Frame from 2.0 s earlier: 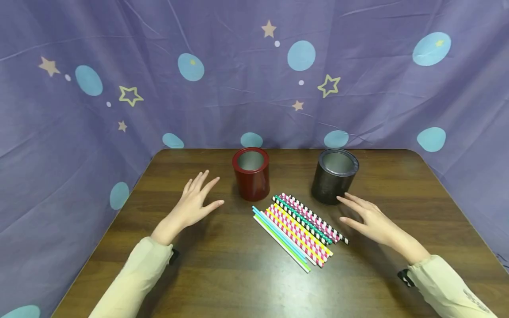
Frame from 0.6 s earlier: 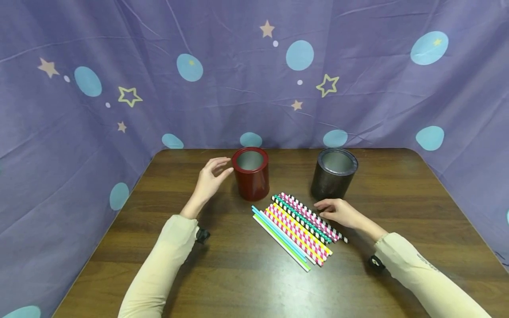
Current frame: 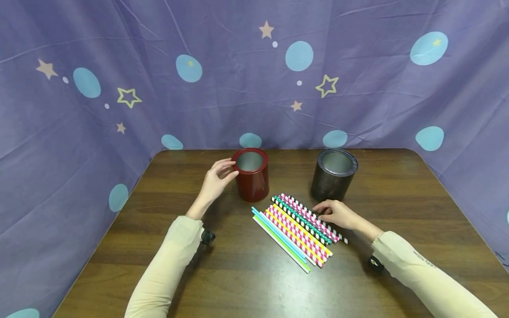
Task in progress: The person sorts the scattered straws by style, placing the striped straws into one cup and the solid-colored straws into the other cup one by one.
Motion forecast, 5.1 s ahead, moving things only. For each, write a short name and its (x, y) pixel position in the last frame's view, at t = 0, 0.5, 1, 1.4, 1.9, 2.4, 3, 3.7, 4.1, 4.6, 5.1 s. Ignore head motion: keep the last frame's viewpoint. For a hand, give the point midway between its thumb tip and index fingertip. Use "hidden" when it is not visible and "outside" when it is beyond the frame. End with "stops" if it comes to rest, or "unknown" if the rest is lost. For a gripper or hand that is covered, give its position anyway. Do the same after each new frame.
black and white striped straw: (317, 218) (316, 218) (318, 216) (319, 216) (318, 213) (314, 197) (305, 175) (294, 152) (289, 143) (274, 144) (245, 167)
right hand: (310, 214) (309, 215) (307, 214) (310, 214) (310, 209) (305, 193) (298, 172) (289, 154) (281, 146) (266, 147) (258, 148)

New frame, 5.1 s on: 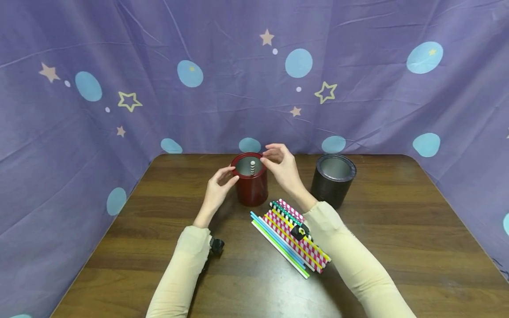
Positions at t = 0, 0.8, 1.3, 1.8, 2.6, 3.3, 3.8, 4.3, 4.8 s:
pink and white striped straw: (297, 215) (297, 215) (297, 215) (297, 215) (297, 215) (311, 221) (312, 219) (313, 217) (313, 211)
right hand: (258, 153) (270, 174) (279, 186) (286, 199) (295, 212) (295, 216) (295, 216) (296, 214) (297, 208)

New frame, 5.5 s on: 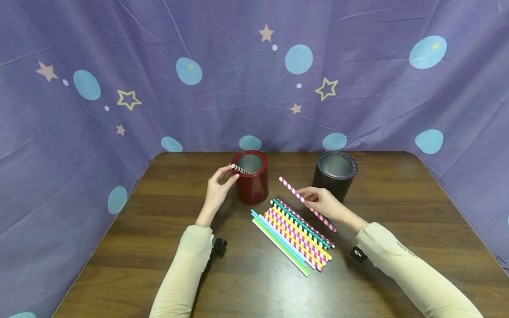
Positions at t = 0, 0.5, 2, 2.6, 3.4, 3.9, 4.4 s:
pink and white striped straw: (308, 204) (304, 196) (284, 161) (280, 144) (268, 145) (258, 168) (258, 168)
right hand: (295, 198) (293, 189) (278, 158) (273, 143) (262, 143) (263, 151) (270, 167)

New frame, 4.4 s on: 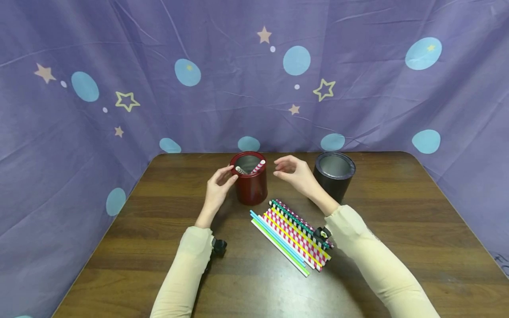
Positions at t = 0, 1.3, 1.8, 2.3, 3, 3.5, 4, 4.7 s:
right hand: (269, 168) (285, 204) (289, 210) (289, 215) (289, 216) (290, 217) (290, 216) (290, 208)

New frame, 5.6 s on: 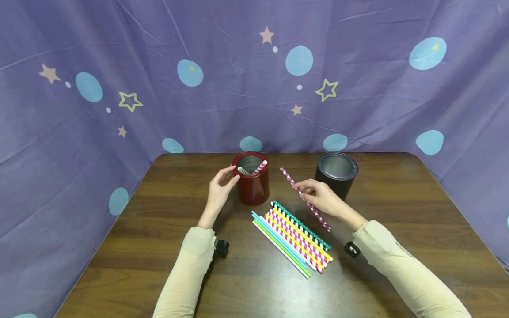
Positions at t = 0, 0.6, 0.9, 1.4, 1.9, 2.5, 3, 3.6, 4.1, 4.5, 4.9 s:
magenta polka-dot straw: (305, 200) (299, 185) (295, 176) (286, 162) (280, 151) (276, 143) (272, 145) (262, 165) stops
right hand: (291, 191) (288, 175) (285, 166) (279, 153) (274, 143) (271, 140) (269, 144) (267, 155) (272, 171) (276, 183) (279, 196)

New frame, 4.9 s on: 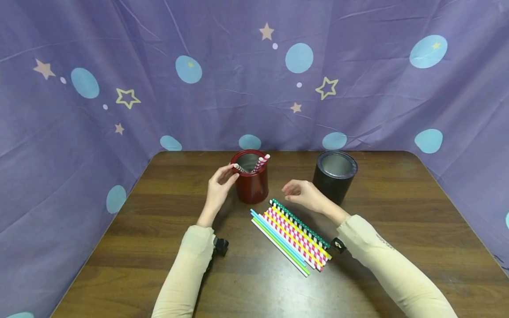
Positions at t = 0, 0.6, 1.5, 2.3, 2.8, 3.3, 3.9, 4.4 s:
green polka-dot straw: (301, 223) (301, 223) (302, 223) (303, 220) (302, 218) (299, 209) (299, 200) (298, 190)
right hand: (278, 195) (283, 208) (286, 216) (287, 214) (286, 212) (285, 202) (286, 192) (288, 182)

